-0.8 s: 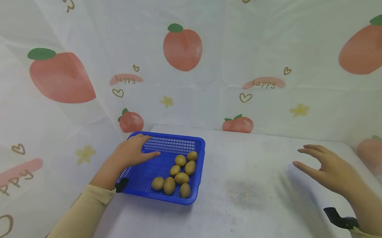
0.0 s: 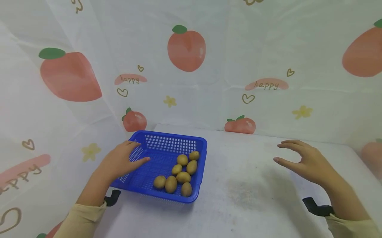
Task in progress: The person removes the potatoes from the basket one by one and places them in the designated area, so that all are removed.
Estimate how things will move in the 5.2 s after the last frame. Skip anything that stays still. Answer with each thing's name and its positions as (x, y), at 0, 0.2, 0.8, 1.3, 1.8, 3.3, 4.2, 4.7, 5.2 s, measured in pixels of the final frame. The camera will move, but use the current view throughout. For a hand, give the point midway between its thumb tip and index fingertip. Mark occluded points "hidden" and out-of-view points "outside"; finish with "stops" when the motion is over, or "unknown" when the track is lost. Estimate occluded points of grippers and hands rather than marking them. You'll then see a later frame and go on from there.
small yellow potato: (159, 182) (159, 182) (159, 182) (159, 182) (159, 182) (159, 182) (159, 183) (158, 182) (164, 166)
left hand: (141, 153) (139, 154) (132, 163) (132, 167) (135, 170) stops
right hand: (276, 155) (270, 153) (248, 149) (227, 146) (201, 144) (152, 182) (155, 188) (154, 188) (160, 173)

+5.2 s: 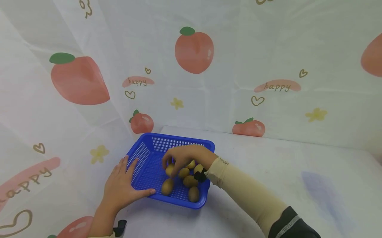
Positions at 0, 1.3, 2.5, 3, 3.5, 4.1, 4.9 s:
small yellow potato: (171, 170) (231, 158) (239, 171) stops
right hand: (166, 176) (227, 160) (236, 174) (236, 174) (236, 173) (232, 161) (198, 146)

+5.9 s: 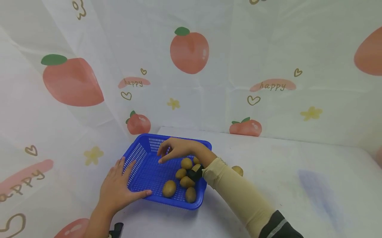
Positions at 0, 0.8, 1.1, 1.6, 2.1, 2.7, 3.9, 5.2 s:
oval yellow-brown potato: (169, 188) (169, 188) (169, 188) (169, 189) (169, 190) (163, 183) (215, 158) (254, 174)
right hand: (156, 162) (155, 183) (158, 188) (164, 194) (165, 196) (157, 188) (212, 162) (251, 176)

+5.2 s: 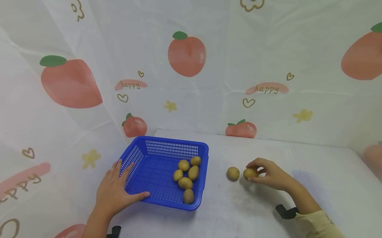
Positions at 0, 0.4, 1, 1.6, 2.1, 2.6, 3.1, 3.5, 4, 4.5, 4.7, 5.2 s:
right hand: (247, 176) (247, 179) (245, 178) (245, 177) (244, 174) (235, 168) (214, 159) (197, 154) (170, 150) (159, 159) (157, 168) (162, 181)

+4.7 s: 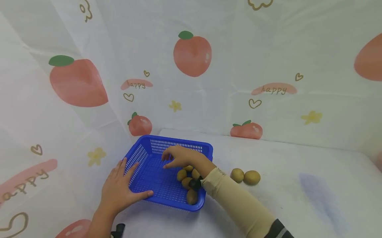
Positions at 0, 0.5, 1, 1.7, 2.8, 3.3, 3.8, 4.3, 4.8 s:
small yellow potato: (181, 175) (181, 175) (182, 176) (181, 176) (171, 170) (173, 165) (184, 157) (203, 150) (226, 153)
right hand: (161, 167) (166, 181) (172, 183) (177, 183) (166, 177) (167, 170) (179, 163) (199, 155) (222, 157)

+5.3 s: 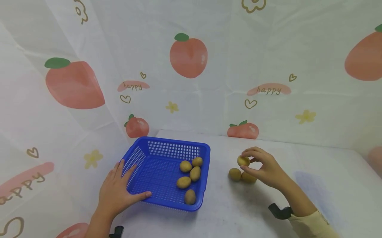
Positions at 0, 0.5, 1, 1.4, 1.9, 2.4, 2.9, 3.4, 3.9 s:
small yellow potato: (244, 161) (257, 169) (261, 173) (264, 176) (264, 179) stops
right hand: (240, 165) (254, 172) (257, 176) (260, 179) (261, 182) (261, 182) (259, 182) (258, 178) (248, 170)

